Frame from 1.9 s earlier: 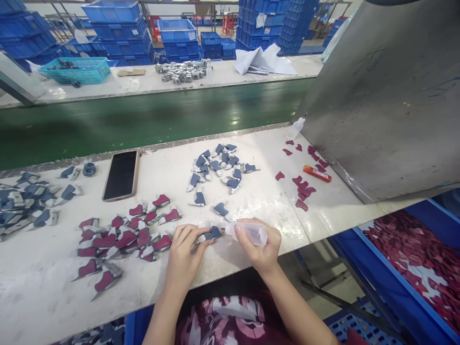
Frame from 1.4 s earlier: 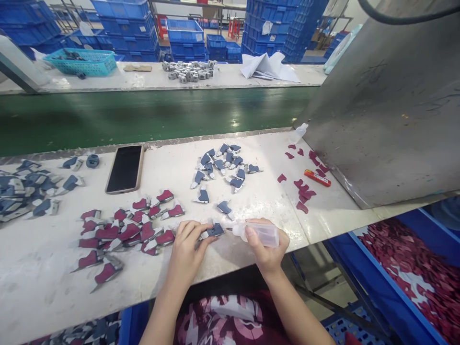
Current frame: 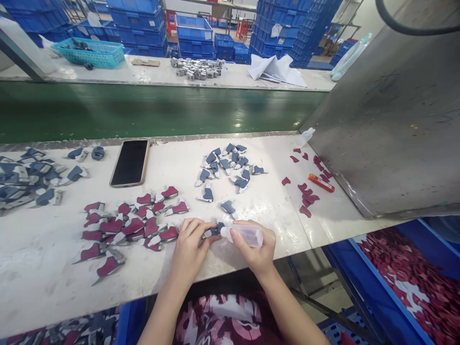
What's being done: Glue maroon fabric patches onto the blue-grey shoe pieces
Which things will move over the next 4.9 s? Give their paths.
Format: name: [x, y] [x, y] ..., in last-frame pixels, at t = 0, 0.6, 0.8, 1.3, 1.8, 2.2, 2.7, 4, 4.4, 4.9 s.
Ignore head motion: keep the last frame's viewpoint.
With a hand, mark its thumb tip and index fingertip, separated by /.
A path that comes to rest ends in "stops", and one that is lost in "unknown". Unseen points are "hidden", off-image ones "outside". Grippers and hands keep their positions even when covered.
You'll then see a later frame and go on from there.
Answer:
translucent glue bottle: [244, 235] [257, 235] [261, 234] [258, 200] [254, 203] stops
blue-grey shoe piece: [215, 230] [218, 230] [218, 230] [215, 227] [206, 222] [207, 227] [207, 234] [214, 249] [215, 247] [212, 243]
maroon fabric patch: [305, 212] [305, 212] [305, 212] [305, 212] [306, 205] [296, 230] [208, 241] [215, 255] [212, 250] [209, 245]
left hand: [214, 233]/[217, 228] [216, 233]/[217, 227] [217, 233]/[217, 228] [215, 234]/[214, 226] [209, 225]/[199, 216] [207, 234]/[198, 217] [208, 246]/[203, 227] [210, 257]/[208, 248] [210, 257]/[210, 248] [206, 254]/[208, 244]
right hand: [233, 230]/[233, 227] [249, 227]/[244, 230] [254, 225]/[249, 228] [251, 206]/[266, 191] [306, 207]/[307, 198] [295, 229]/[296, 225] [214, 242]/[216, 237] [218, 255]/[212, 240] [219, 252]/[213, 235] [215, 248]/[209, 234]

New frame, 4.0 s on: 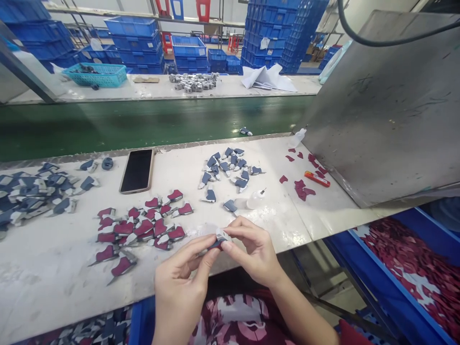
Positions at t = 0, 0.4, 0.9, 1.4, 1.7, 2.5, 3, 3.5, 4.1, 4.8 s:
translucent glue bottle: [255, 200] [255, 200] [255, 200] [255, 200] [255, 200] [255, 200] [255, 200] [255, 200] [255, 201] [280, 224]
blue-grey shoe piece: [219, 241] [220, 239] [217, 236] [210, 235] [215, 249] [219, 226] [219, 232] [185, 240] hidden hidden
maroon fabric patch: [221, 246] [218, 243] [215, 238] [212, 234] [214, 245] [217, 222] [199, 232] [184, 240] hidden hidden
blue-grey shoe piece: [245, 131] [245, 131] [245, 131] [245, 131] [245, 131] [245, 131] [183, 136] [184, 131] [226, 225] [234, 224]
left hand: [216, 248]/[214, 240] [216, 248]/[216, 240] [212, 246]/[214, 236] [206, 245]/[208, 230] [212, 251]/[215, 240] [214, 237]/[218, 223] [187, 136]/[185, 131] [185, 132]/[187, 136] [228, 228]/[222, 223] [221, 228]/[230, 220]
right hand: [224, 245]/[217, 232] [224, 243]/[218, 227] [220, 239]/[214, 228] [215, 237]/[211, 221] [219, 249]/[217, 248] [220, 230]/[220, 221] [219, 230]/[219, 229] [187, 244]/[182, 247] [242, 215]/[242, 200] [265, 218]/[267, 205]

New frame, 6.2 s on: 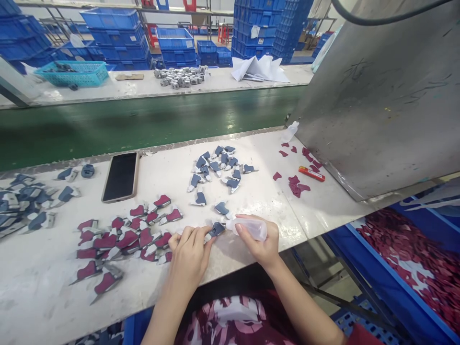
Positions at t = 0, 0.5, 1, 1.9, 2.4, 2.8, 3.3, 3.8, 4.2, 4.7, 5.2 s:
translucent glue bottle: [249, 228] [255, 235] [245, 235] [252, 236] [271, 210] [252, 205] stops
blue-grey shoe piece: [216, 230] [215, 230] [214, 231] [216, 230] [214, 231] [216, 228] [216, 228] [216, 228] [214, 229] [220, 235] [220, 239]
maroon fabric patch: hidden hidden hidden hidden hidden hidden [296, 186] [292, 183] [301, 191] [225, 238] [222, 241]
blue-grey shoe piece: hidden [257, 118] [257, 118] [257, 118] [257, 118] [257, 118] [231, 122] [214, 148] hidden hidden hidden
left hand: [210, 236]/[212, 232] [211, 236]/[213, 232] [211, 236]/[213, 231] [211, 237]/[213, 232] [208, 237]/[209, 229] [206, 143]/[201, 142] [233, 126]/[228, 121] [221, 148]/[219, 142] [210, 238]/[208, 229] [219, 245]/[215, 232] [224, 251]/[218, 234]
right hand: [237, 225]/[235, 219] [244, 229]/[240, 226] [231, 233]/[230, 226] [242, 230]/[238, 229] [264, 210]/[272, 204] [247, 224]/[255, 193] [285, 187]/[290, 184] [296, 187]/[292, 177] [309, 196]/[307, 194] [232, 238]/[230, 237] [228, 240]/[227, 237]

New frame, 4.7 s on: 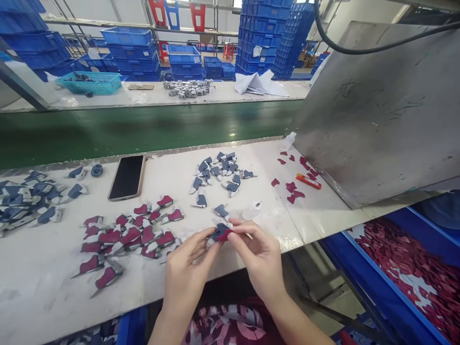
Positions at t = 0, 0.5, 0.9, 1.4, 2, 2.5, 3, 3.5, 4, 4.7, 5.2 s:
blue-grey shoe piece: [219, 233] [219, 236] [222, 235] [224, 237] [225, 236] [225, 237] [224, 236] [220, 233] [221, 236] [220, 250] [219, 251]
maroon fabric patch: [224, 236] [220, 239] [222, 239] [222, 245] hidden hidden hidden [221, 237] [221, 237] [218, 244] [220, 249]
left hand: [218, 243]/[214, 232] [222, 248]/[217, 232] [216, 244]/[217, 235] [221, 249]/[222, 235] [224, 245]/[223, 241] [222, 248]/[223, 241] [222, 247]/[223, 240] [218, 240]/[217, 231] [215, 237]/[214, 231] [211, 240]/[217, 242] [216, 242]/[218, 242]
right hand: [230, 235]/[229, 234] [227, 237]/[225, 234] [229, 243]/[225, 239] [231, 241]/[226, 229] [228, 241]/[223, 231] [228, 239]/[223, 232] [226, 237]/[222, 230] [225, 231]/[220, 225] [219, 251]/[220, 225] [233, 244]/[214, 245] [225, 251]/[220, 263]

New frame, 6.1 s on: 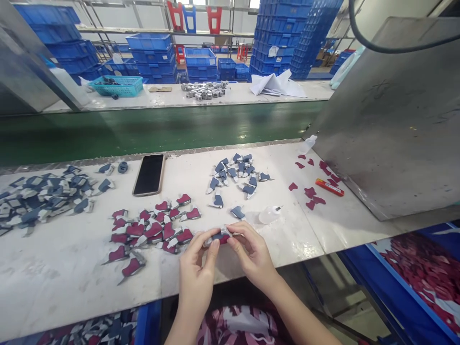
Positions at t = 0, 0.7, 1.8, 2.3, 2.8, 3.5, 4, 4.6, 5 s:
translucent glue bottle: [269, 215] [269, 215] [269, 215] [269, 215] [260, 215] [272, 210] [296, 215] [251, 230] [250, 230]
pile of maroon-patched shoe pieces: [151, 230] [146, 251] outside hidden hidden hidden hidden hidden hidden
blue-grey shoe piece: hidden [284, 126] [284, 126] [284, 126] [284, 126] [263, 129] [221, 225] [219, 238] [219, 236]
left hand: [218, 240]/[218, 232] [173, 224]/[187, 209] [90, 241]/[90, 229] unknown
right hand: [233, 239]/[224, 229] [172, 275]/[168, 216] outside/[102, 340] [297, 199]/[298, 184] [258, 225]/[259, 206] [267, 213]/[270, 197] [288, 213]/[290, 205] [242, 230]/[244, 227] [242, 228]/[243, 226]

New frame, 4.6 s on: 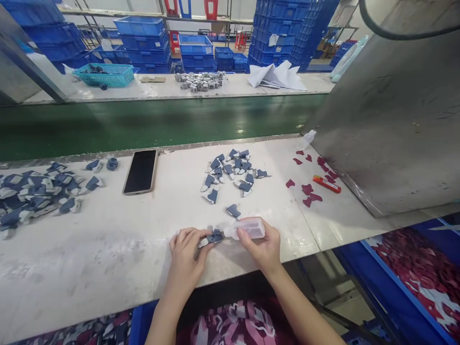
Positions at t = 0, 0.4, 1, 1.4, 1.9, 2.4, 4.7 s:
translucent glue bottle: [247, 229] [245, 229] [247, 226] [251, 230] [249, 232] [239, 233] [261, 209]
left hand: [210, 242]/[210, 237] [210, 243]/[211, 238] [209, 243]/[210, 238] [209, 242]/[210, 238] [209, 243]/[210, 238] [209, 244]/[211, 238] [205, 233]/[198, 224]
right hand: [237, 230]/[239, 226] [237, 228]/[238, 225] [240, 225]/[240, 226] [245, 228]/[245, 230] [242, 232]/[242, 228] [233, 232]/[233, 229] [313, 196]/[310, 194]

